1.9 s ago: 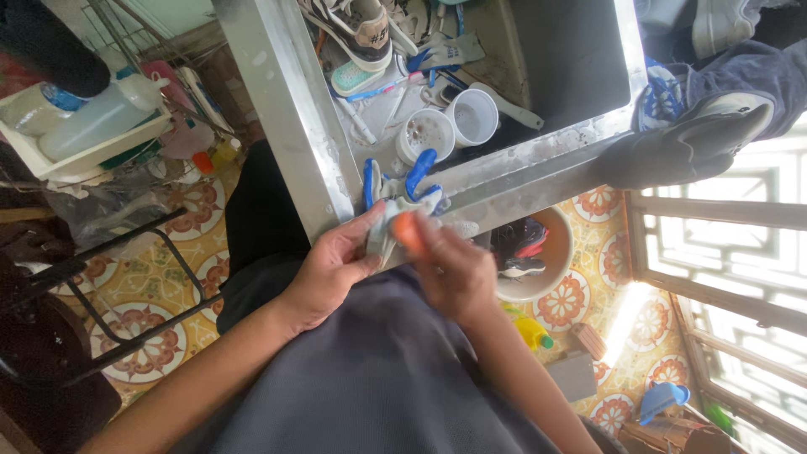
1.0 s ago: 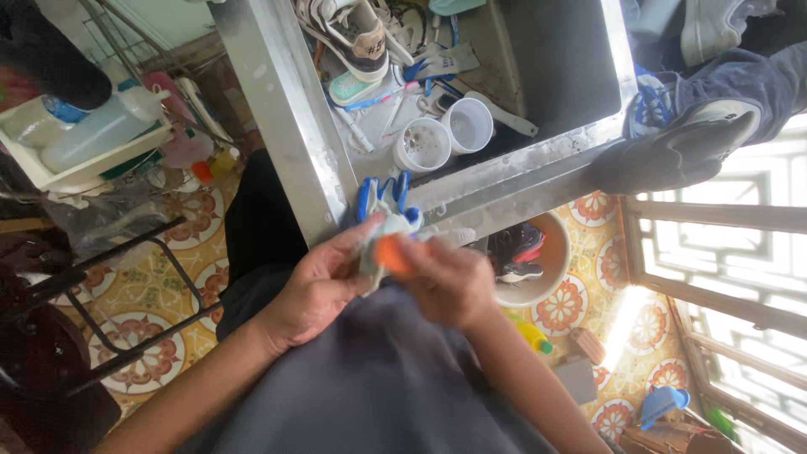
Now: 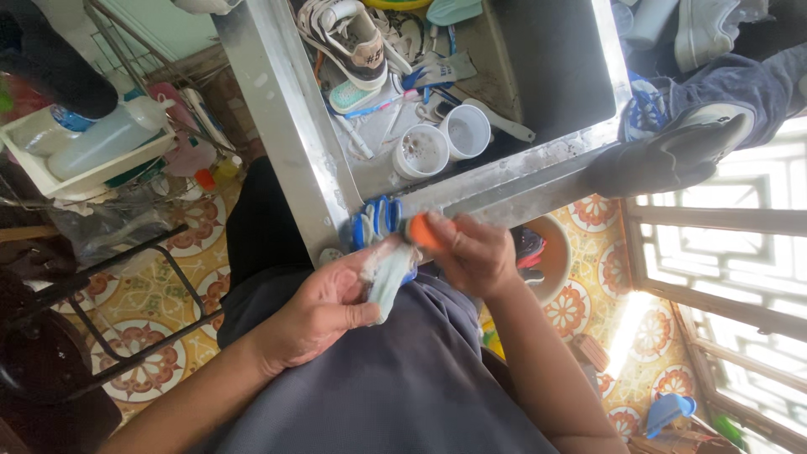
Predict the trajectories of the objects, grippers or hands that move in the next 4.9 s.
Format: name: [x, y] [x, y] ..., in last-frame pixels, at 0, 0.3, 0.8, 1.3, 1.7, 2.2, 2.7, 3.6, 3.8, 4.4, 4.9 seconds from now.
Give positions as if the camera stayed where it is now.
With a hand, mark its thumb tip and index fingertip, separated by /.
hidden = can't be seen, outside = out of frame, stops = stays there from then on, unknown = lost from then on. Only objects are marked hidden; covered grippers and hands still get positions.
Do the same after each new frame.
white and blue work glove: [387, 259] [386, 255] [385, 254] [386, 243] [384, 256] [383, 257] [377, 246] [369, 239] [368, 242] [371, 241] [392, 231]
orange scrub brush: [425, 233] [423, 232] [425, 223] [402, 261] [421, 229] [421, 236] [446, 227] [443, 203] [456, 203] [393, 245] [375, 265]
left hand: [381, 309]/[407, 239] [376, 302]/[398, 232] [374, 301]/[395, 232] [377, 304]/[390, 225] [377, 314]/[390, 229] [375, 322]/[395, 236] [367, 271]/[368, 198] [355, 243]/[348, 231] [354, 248]/[352, 210] [375, 262]/[384, 216] [375, 267]/[381, 217]
right hand: [414, 261]/[415, 223] [420, 256]/[420, 222] [424, 251]/[423, 216] [412, 267]/[408, 237] [419, 253]/[415, 222] [431, 249]/[428, 221] [407, 249]/[417, 214] [404, 227]/[427, 184] [447, 223]/[474, 174] [401, 261]/[406, 216] [398, 268]/[402, 222]

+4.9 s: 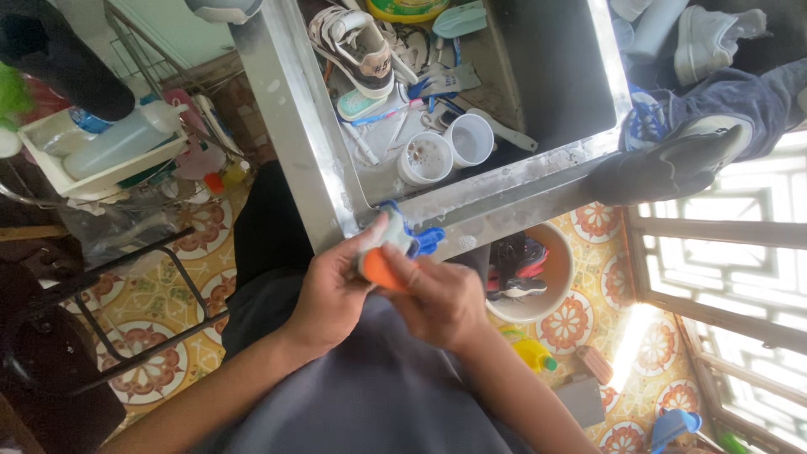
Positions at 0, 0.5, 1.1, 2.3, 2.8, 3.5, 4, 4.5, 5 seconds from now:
white and blue work glove: [397, 236] [383, 243] [386, 223] [396, 218] [389, 223] [390, 232] [405, 229] [433, 227] [430, 252]
orange scrub brush: [381, 269] [419, 231] [395, 255] [399, 253] [407, 260] [458, 212] [480, 198] [452, 244] [469, 222]
left hand: [381, 271]/[387, 222] [378, 264]/[384, 216] [367, 256]/[376, 206] [379, 258]/[388, 210] [373, 255]/[384, 205] [368, 244]/[359, 184] [399, 250]/[406, 205] [432, 270]/[436, 199] [416, 286]/[420, 190]
right hand: [404, 272]/[407, 226] [412, 251]/[418, 210] [409, 257]/[412, 218] [409, 268]/[413, 227] [421, 258]/[427, 222] [422, 230]/[424, 231] [447, 216]/[471, 188] [455, 255]/[476, 214] [456, 252]/[475, 212]

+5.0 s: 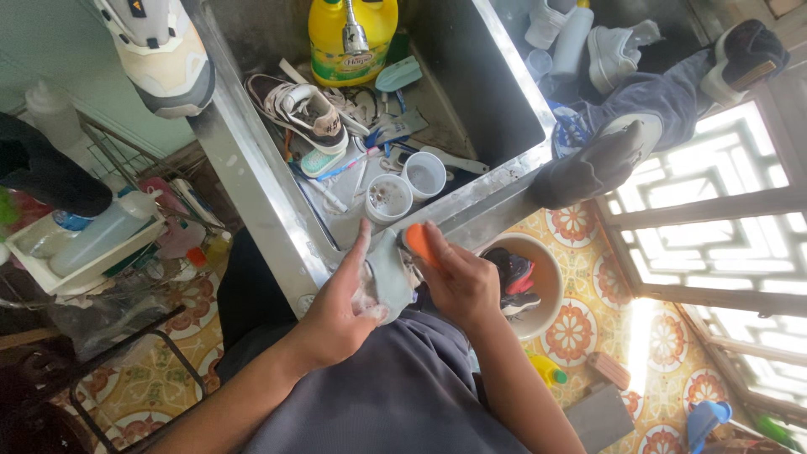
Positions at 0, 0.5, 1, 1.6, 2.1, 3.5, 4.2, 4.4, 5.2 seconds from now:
white and blue work glove: [388, 277] [383, 285] [383, 245] [380, 277] [389, 256] [381, 272] [379, 245] [395, 248] [403, 243]
orange scrub brush: [419, 243] [405, 251] [385, 266] [409, 242] [377, 288] [385, 307] [429, 227] [448, 217] [453, 197]
left hand: [380, 311]/[369, 223] [378, 307]/[368, 210] [371, 297]/[351, 196] [374, 307]/[357, 198] [371, 308]/[351, 193] [362, 331]/[359, 199] [354, 227]/[353, 190] [369, 238]/[368, 228] [368, 216]/[392, 247]
right hand: [414, 273]/[421, 233] [415, 271]/[411, 233] [406, 268]/[398, 233] [406, 270]/[403, 229] [404, 278]/[394, 242] [408, 290]/[398, 263] [401, 255]/[401, 244] [428, 234]/[420, 228] [441, 206]/[418, 215]

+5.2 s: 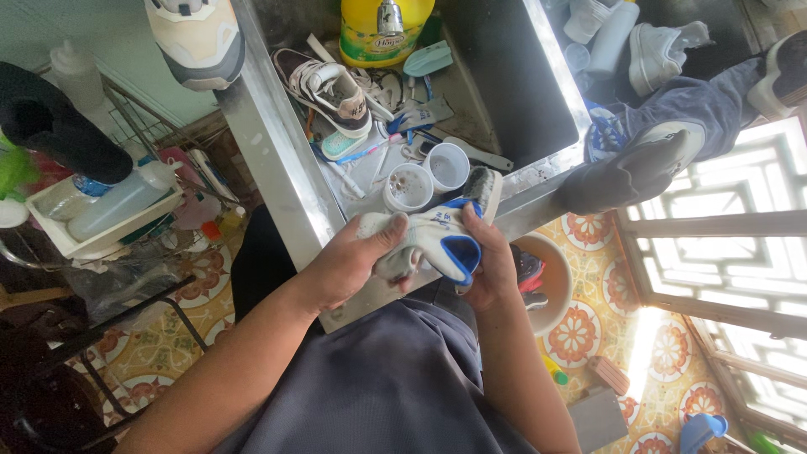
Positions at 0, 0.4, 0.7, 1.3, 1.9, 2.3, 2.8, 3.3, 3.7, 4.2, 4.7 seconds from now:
white and blue work glove: [429, 242] [414, 236] [432, 247] [367, 230] [362, 222] [370, 226] [362, 238] [361, 237] [362, 232] [357, 235] [327, 233]
orange scrub brush: [483, 198] [468, 201] [459, 206] [477, 212] [397, 272] [421, 249] [422, 249] [419, 245] [395, 262] [371, 286] [422, 152]
left hand: [399, 212]/[418, 246] [370, 200]/[395, 236] [386, 224]/[368, 193] [367, 214]/[374, 204] [368, 224]/[368, 213] [374, 268]/[367, 204] [355, 252]/[364, 223] [366, 281]/[372, 274] [359, 264]/[360, 256] [338, 239]/[351, 251] [304, 248]/[313, 248]
right hand: [469, 206]/[444, 213] [462, 212]/[444, 226] [453, 228]/[435, 234] [416, 236]/[442, 213] [359, 287]/[370, 256] [381, 269]/[382, 246] [379, 264]/[386, 256] [377, 252]/[386, 248] [367, 259]/[382, 234] [347, 287]/[364, 272] [430, 176]/[433, 152]

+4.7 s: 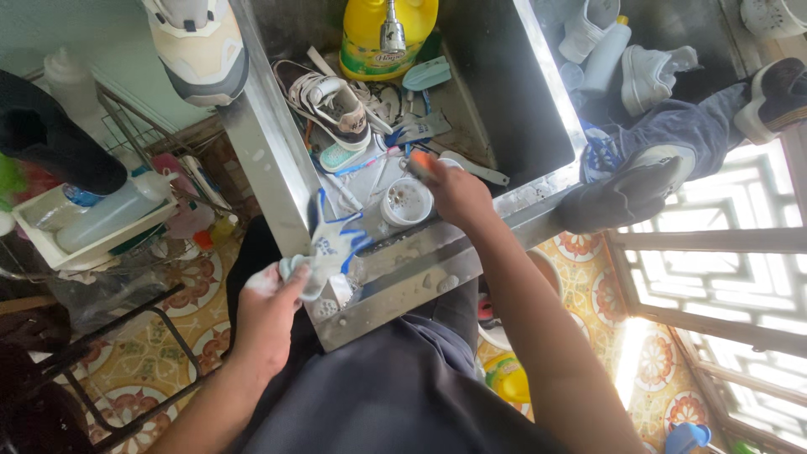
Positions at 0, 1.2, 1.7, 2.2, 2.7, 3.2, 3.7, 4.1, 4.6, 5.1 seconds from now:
white and blue work glove: [328, 248] [362, 250] [366, 265] [370, 266] [379, 241] [377, 274] [373, 286] [370, 290] [373, 304] [379, 281]
orange scrub brush: [422, 165] [403, 255] [406, 231] [423, 257] [438, 246] [435, 244] [382, 267] [398, 251] [382, 285] [371, 316]
left hand: [305, 264]/[313, 264] [364, 270]/[354, 245] [354, 274]/[343, 253] [353, 290]/[367, 252] [347, 275]/[317, 235] [373, 267]/[363, 251] [374, 300]/[380, 244] [367, 312]/[380, 247] [374, 318]/[383, 246] [372, 329]/[385, 253]
right hand: [430, 189]/[433, 166] [406, 277]/[417, 229] [404, 256]/[409, 217] [401, 263]/[403, 267] [401, 258]/[408, 259] [402, 257]/[409, 255] [394, 286]/[391, 246] [399, 282]/[391, 244] [393, 295]/[383, 262] [393, 304]/[379, 273]

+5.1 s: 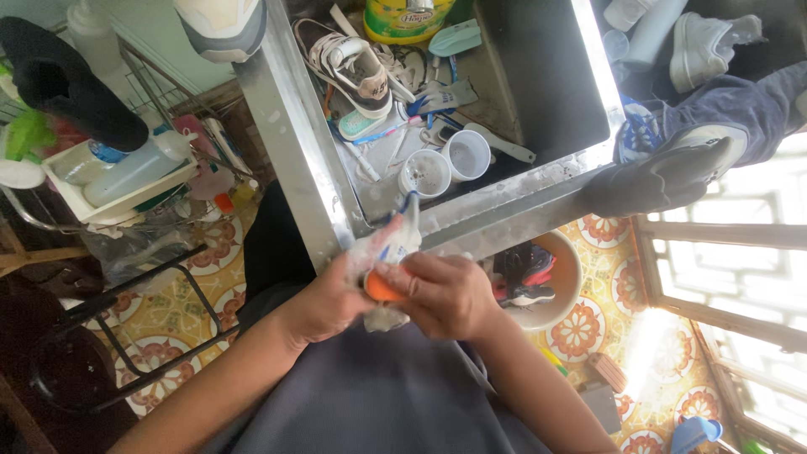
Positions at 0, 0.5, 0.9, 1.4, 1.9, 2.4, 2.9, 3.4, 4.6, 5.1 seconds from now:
white and blue work glove: [393, 252] [387, 278] [402, 256] [394, 270] [392, 275] [374, 251] [375, 240] [385, 242] [388, 281] [394, 281]
orange scrub brush: [383, 286] [410, 259] [385, 298] [436, 225] [419, 242] [461, 168] [445, 190] [428, 215] [434, 223] [446, 211]
left hand: [384, 299]/[400, 224] [390, 306]/[405, 230] [392, 309]/[409, 231] [389, 305]/[410, 223] [384, 306]/[405, 225] [367, 272]/[383, 215] [364, 238]/[371, 222] [391, 249]/[394, 200] [399, 288]/[407, 225] [394, 288]/[399, 229]
right hand: [406, 276]/[393, 243] [412, 275]/[402, 242] [414, 284]/[398, 253] [432, 252]/[430, 214] [425, 259]/[421, 222] [453, 188]/[455, 157] [419, 180]/[422, 179] [433, 229]/[433, 184] [435, 246]/[433, 209] [438, 242]/[438, 205]

